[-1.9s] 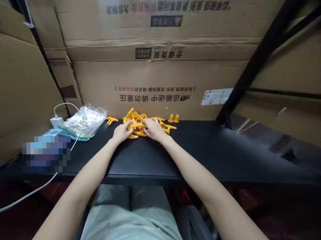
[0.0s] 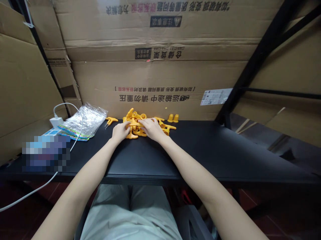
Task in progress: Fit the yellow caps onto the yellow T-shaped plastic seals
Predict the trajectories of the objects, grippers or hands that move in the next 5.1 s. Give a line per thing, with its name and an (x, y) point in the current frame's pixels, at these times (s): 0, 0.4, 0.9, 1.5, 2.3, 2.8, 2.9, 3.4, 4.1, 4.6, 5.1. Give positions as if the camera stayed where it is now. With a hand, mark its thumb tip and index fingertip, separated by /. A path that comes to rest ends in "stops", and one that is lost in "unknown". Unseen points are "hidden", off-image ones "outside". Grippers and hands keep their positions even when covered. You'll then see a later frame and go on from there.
yellow plastic cap: (141, 125) (146, 122) (183, 117) (188, 124) (181, 118) stops
yellow T-shaped piece: (130, 125) (127, 123) (123, 122) (123, 121) (109, 117) (102, 115) (100, 114) (114, 116) (113, 119) stops
yellow T-shaped piece: (170, 127) (170, 127) (170, 127) (170, 127) (170, 127) (170, 127) (170, 127) (170, 127) (170, 127) (167, 126) (168, 118)
right hand: (143, 127)/(137, 122) (148, 124)/(143, 120) (180, 118)/(182, 116) (184, 127)/(184, 127) (178, 123)/(179, 122) (177, 123)/(179, 123) (177, 124)/(178, 124) (176, 126)/(176, 126) (177, 125)/(176, 126) (168, 123)/(170, 124) (169, 121)/(172, 117)

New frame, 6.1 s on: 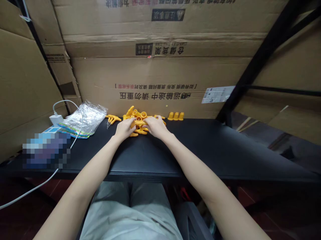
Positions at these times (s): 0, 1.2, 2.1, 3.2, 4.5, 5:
yellow plastic cap: (145, 123) (148, 123) (178, 116) (187, 118) (182, 116) (182, 116)
yellow T-shaped piece: (135, 123) (135, 123) (125, 118) (119, 115) (108, 113) (113, 117)
left hand: (135, 126)/(136, 119) (134, 126)/(134, 120) (126, 121)/(125, 118) (122, 121)/(125, 117) (116, 117)/(111, 110) (119, 124)/(118, 118)
right hand: (144, 125)/(144, 124) (147, 126)/(145, 123) (175, 118)/(177, 115) (180, 123)/(183, 121) (178, 122)/(177, 120) (174, 124)/(173, 121)

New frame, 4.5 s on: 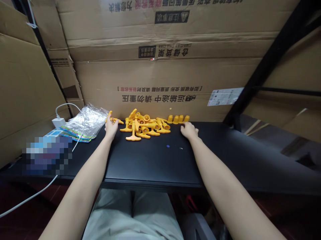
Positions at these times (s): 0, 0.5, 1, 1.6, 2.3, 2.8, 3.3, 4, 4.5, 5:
yellow T-shaped piece: (110, 116) (115, 120) stops
yellow plastic cap: hidden hidden hidden (170, 126) (171, 118) (149, 121) (147, 128) (147, 127) (146, 127) (169, 118)
yellow T-shaped piece: hidden hidden (161, 121) (163, 122) (161, 109) (136, 119) (135, 127) (135, 126) (134, 126) (130, 125)
left hand: (118, 120)/(113, 113) (121, 127)/(120, 121) (116, 128)/(118, 122) (113, 128)/(116, 122) (117, 121)/(116, 115) (136, 126)/(137, 116) (135, 131)/(134, 125) (135, 130)/(134, 125) (134, 130)/(133, 125) (132, 128)/(131, 125)
right hand: (182, 126)/(182, 124) (178, 127)/(177, 124) (165, 124)/(164, 125) (167, 127)/(169, 126) (169, 118)/(169, 114) (150, 124)/(145, 117) (145, 131)/(143, 128) (147, 129)/(144, 126) (146, 129)/(144, 126) (167, 118)/(168, 117)

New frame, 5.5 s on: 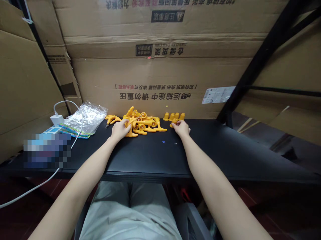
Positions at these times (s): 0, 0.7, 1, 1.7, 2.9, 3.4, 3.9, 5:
yellow T-shaped piece: (127, 122) (126, 120) (124, 118) (111, 116) (108, 118) stops
yellow plastic cap: (157, 121) (157, 121) (157, 121) (157, 121) (157, 121) (157, 121) (160, 122) (151, 118)
yellow T-shaped piece: (160, 129) (160, 129) (160, 129) (160, 129) (160, 129) (160, 129) (158, 131) (139, 125)
left hand: (130, 125)/(129, 123) (128, 124)/(128, 122) (124, 122)/(126, 120) (121, 120)/(120, 114) (115, 123)/(116, 121) (114, 124)/(114, 122) (114, 123)/(117, 122) (141, 127)/(141, 121)
right hand: (172, 124)/(175, 124) (168, 126)/(167, 123) (169, 125)/(169, 122) (166, 125)/(166, 123) (166, 126)/(165, 123) (162, 123)/(159, 121) (161, 124)/(159, 127) (143, 122)/(146, 120)

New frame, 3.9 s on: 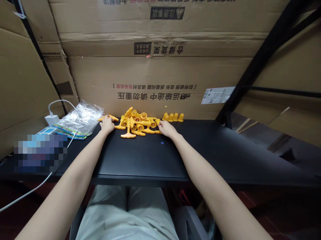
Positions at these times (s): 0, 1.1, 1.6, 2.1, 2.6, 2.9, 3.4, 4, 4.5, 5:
yellow plastic cap: (159, 122) (150, 118) (148, 120) (150, 122) (148, 123) stops
yellow T-shaped piece: (157, 131) (137, 126) (130, 121) (131, 121) (132, 123) stops
left hand: (111, 123)/(114, 122) (139, 128)/(139, 121) (130, 123)/(131, 117) (131, 124)/(132, 118) (132, 128)/(133, 122) stops
right hand: (160, 125)/(158, 127) (141, 123)/(144, 120) (144, 119)/(147, 118) (145, 125)/(145, 119) (146, 125)/(145, 122) (147, 125)/(145, 121) (145, 126)/(143, 123) (146, 127)/(143, 125) (146, 127)/(143, 125) (149, 123)/(145, 121)

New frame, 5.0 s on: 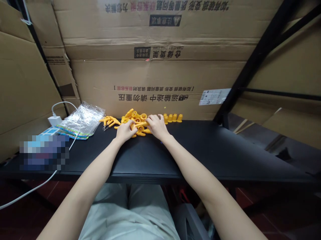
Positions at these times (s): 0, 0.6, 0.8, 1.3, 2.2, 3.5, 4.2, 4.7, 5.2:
yellow plastic cap: (147, 123) (169, 123) (175, 123) (170, 120) stops
yellow T-shaped piece: (134, 125) (130, 123) (129, 123) (130, 123) (109, 113) hidden (107, 118) stops
yellow plastic cap: hidden hidden hidden hidden hidden (146, 124) (145, 122) (141, 121) (140, 121)
yellow T-shaped piece: hidden hidden hidden hidden hidden hidden (132, 120) (125, 120) (127, 120)
left hand: (135, 128)/(135, 124) (132, 126)/(132, 124) (132, 126)/(132, 123) (132, 126)/(132, 123) (107, 121)/(111, 116) unknown

